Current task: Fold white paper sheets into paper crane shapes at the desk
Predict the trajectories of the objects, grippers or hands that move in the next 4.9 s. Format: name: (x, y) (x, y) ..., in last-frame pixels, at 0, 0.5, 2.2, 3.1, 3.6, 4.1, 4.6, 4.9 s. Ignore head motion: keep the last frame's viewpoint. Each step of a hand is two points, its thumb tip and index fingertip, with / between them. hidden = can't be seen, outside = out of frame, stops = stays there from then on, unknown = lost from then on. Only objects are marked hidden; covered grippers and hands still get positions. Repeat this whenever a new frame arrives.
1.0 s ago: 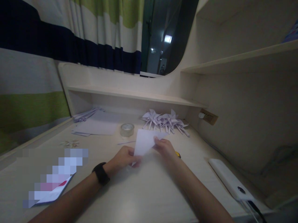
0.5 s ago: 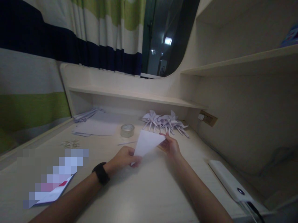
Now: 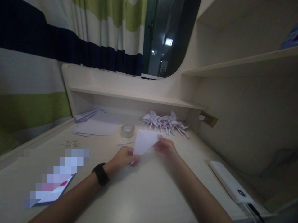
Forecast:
folded white paper sheet: (145, 141) (150, 140) (140, 146) (149, 166) (147, 168) (148, 167) stops
yellow utility knife: (179, 157) (179, 157) (157, 144) (175, 157) (180, 184) (178, 181) (175, 178) (167, 175)
left hand: (142, 157)/(139, 163) (144, 160)/(141, 165) (153, 218)/(164, 198) (150, 164)/(143, 166) (151, 168)/(143, 167) (150, 169)/(146, 166) stops
right hand: (160, 136)/(158, 140) (161, 136)/(162, 142) (156, 144)/(155, 140) (175, 159)/(171, 156) (183, 189)/(176, 181) (181, 186)/(174, 181) (176, 183)/(171, 178) (169, 178)/(165, 176)

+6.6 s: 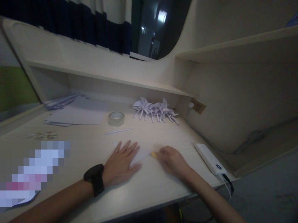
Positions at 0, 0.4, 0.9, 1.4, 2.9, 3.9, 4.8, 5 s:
folded white paper sheet: (139, 154) (139, 153) hidden hidden (138, 153) (141, 145) (136, 149) (135, 147)
yellow utility knife: (158, 155) (158, 155) (160, 155) (159, 155) (170, 149) (158, 149) (157, 141) (156, 138)
right hand: (161, 159)/(156, 157) (162, 159)/(157, 158) (163, 158)/(157, 155) (163, 157)/(157, 155) (173, 154)/(168, 147) (151, 143)/(155, 139) (145, 142)/(150, 135) (146, 140)/(150, 132)

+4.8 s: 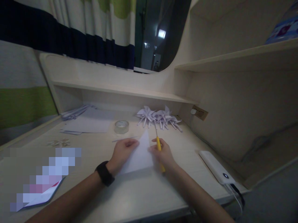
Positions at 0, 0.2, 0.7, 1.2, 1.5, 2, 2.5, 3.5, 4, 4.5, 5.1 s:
folded white paper sheet: (140, 155) (138, 154) (145, 157) (150, 150) (153, 149) (152, 146) (139, 143) (145, 163) (145, 165) (146, 163) (145, 160)
yellow utility knife: (159, 147) (159, 145) (157, 136) (165, 132) (168, 132) (166, 131) (160, 139) (155, 146) (155, 146) (177, 162) (170, 168)
left hand: (140, 143)/(139, 145) (139, 141)/(138, 142) (142, 152)/(142, 158) (142, 154)/(142, 160) (143, 155)/(140, 163) (139, 152)/(138, 152) (140, 144)/(141, 147) (141, 153)/(142, 150) (143, 156)/(140, 156) (141, 152)/(139, 154) (139, 149)/(137, 153)
right hand: (148, 148)/(153, 142) (149, 147)/(153, 139) (147, 140)/(151, 132) (156, 134)/(160, 127) (158, 133)/(163, 126) (156, 133)/(160, 127) (150, 141)/(154, 135) (147, 152)/(147, 144) (147, 151)/(147, 144) (175, 165)/(169, 156) (172, 170)/(166, 166)

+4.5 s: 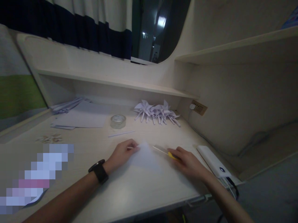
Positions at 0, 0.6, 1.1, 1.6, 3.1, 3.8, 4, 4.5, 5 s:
folded white paper sheet: (144, 158) (143, 155) (143, 156) (149, 160) (150, 163) stops
yellow utility knife: (175, 157) (171, 163) (172, 166) (174, 169) (172, 173) (171, 172) (171, 172) (173, 171) (183, 178)
left hand: (139, 148)/(137, 150) (137, 144)/(134, 148) (136, 145)/(134, 149) (144, 157)/(150, 149) (149, 167)/(154, 156) (147, 164)/(154, 156) (147, 163)/(154, 156) unknown
right hand: (173, 160)/(168, 151) (171, 165)/(164, 161) (171, 168)/(166, 164) (171, 170)/(166, 167) (171, 175)/(167, 173) (170, 174)/(166, 172) (169, 173)/(166, 172) (169, 173)/(167, 173) (179, 181)/(174, 177)

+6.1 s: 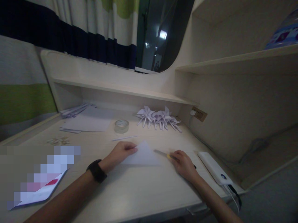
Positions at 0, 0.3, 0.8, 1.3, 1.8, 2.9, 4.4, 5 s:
folded white paper sheet: (142, 155) (141, 152) (138, 149) (139, 149) (138, 152) (142, 154) (141, 163) (143, 165)
left hand: (138, 149)/(138, 152) (139, 147)/(140, 149) (137, 146)/(138, 148) (137, 146)/(138, 147) (137, 144)/(138, 144) (133, 149)/(135, 149) (143, 174)/(148, 157) (140, 178)/(146, 158)
right hand: (172, 159)/(169, 156) (159, 148)/(156, 146) (146, 143)/(144, 138) (146, 144)/(145, 138) (146, 148)/(145, 149) (155, 153)/(154, 149) (151, 164)/(148, 160) (158, 169)/(153, 158)

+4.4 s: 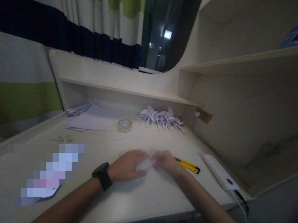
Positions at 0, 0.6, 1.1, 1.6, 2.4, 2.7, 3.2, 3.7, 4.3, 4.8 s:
folded white paper sheet: (144, 164) (146, 166) (140, 165) (135, 165) (135, 165) (135, 165) (142, 165) (145, 163) (146, 167) (146, 169)
yellow utility knife: (183, 163) (183, 163) (183, 163) (183, 163) (183, 163) (183, 163) (178, 162) (186, 162) (181, 180) (172, 172)
left hand: (146, 175)/(151, 158) (143, 179)/(148, 158) (134, 176)/(138, 155) (124, 159)/(120, 148) (118, 150)/(112, 141) (126, 153)/(121, 141) (138, 179)/(148, 160) (143, 163)/(147, 162) (144, 166)/(149, 164) (142, 170)/(148, 165)
right hand: (154, 165)/(151, 161) (161, 170)/(156, 159) (154, 179)/(150, 161) (154, 179)/(150, 161) (154, 178)/(150, 160) (154, 178)/(150, 161) (176, 161)/(174, 154) (182, 163)/(182, 161) (176, 184)/(165, 176) (173, 177)/(165, 173)

